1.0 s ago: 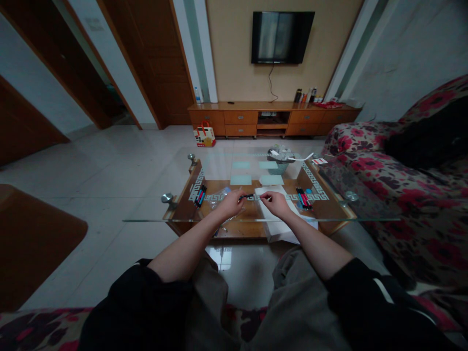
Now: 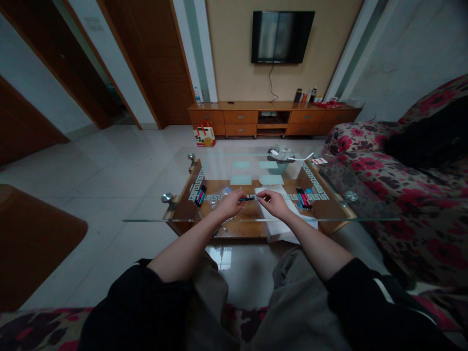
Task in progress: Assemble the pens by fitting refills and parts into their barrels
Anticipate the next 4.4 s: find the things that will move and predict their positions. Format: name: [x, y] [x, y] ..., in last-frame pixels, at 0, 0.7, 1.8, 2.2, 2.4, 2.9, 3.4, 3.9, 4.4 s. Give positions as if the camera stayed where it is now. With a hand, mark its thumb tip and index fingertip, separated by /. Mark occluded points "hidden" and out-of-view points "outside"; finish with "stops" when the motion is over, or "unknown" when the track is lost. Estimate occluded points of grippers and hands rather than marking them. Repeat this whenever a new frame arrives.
left hand: [244, 202]/[246, 200] [245, 202]/[248, 200] [247, 203]/[251, 202] [247, 203]/[250, 201] [247, 203]/[251, 200] [248, 205]/[250, 202] [248, 206]/[251, 201] [244, 198]/[245, 193] [243, 196]/[238, 192]
right hand: [259, 199]/[257, 197] [257, 200]/[255, 198] [259, 196]/[259, 206] [258, 196]/[260, 204] [258, 197]/[260, 202] [257, 196]/[260, 207] [257, 196]/[260, 209] [265, 187]/[265, 193] [261, 192]/[259, 194]

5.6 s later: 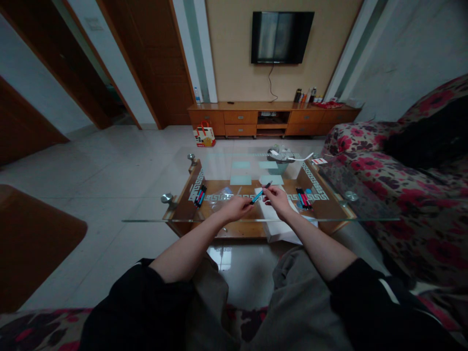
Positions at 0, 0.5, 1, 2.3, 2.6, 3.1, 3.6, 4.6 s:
blue and black pen: [259, 195] [291, 180] [310, 195] hidden hidden hidden hidden [309, 197]
blue and black pen: hidden hidden hidden hidden hidden hidden [204, 193] [248, 201]
left hand: [252, 207]/[250, 209] [252, 210]/[251, 212] [250, 210]/[247, 214] [199, 199]/[197, 197] [199, 200]/[197, 200] [203, 202]/[200, 204] [203, 199]/[201, 201] [242, 204]/[241, 203]
right hand: [264, 189]/[263, 190] [291, 187]/[293, 181] [314, 199]/[313, 196] [310, 198]/[310, 194] [307, 197]/[306, 192] [303, 195]/[301, 190] [292, 192]/[288, 188] [256, 195]/[258, 206]

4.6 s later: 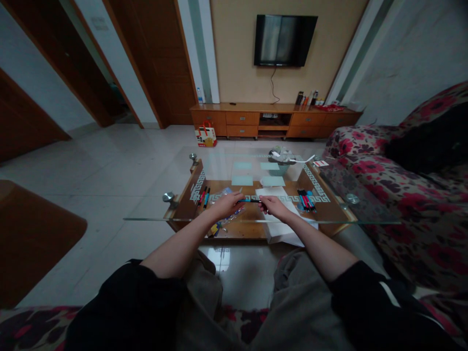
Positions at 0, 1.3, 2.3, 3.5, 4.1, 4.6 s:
right hand: [259, 195]/[260, 206] [255, 198]/[257, 207] [254, 201]/[257, 203] [264, 196]/[266, 198] [274, 201]/[272, 200] [268, 202]/[264, 200]

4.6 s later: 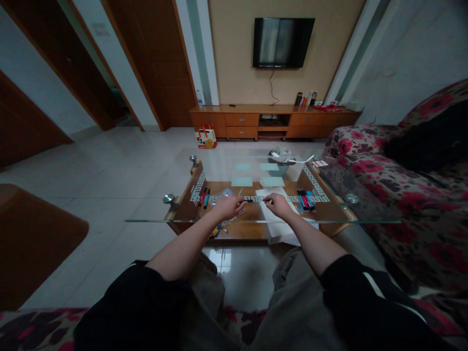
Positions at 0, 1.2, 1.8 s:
right hand: [267, 203]/[263, 201] [256, 196]/[257, 205] [251, 202]/[254, 210]

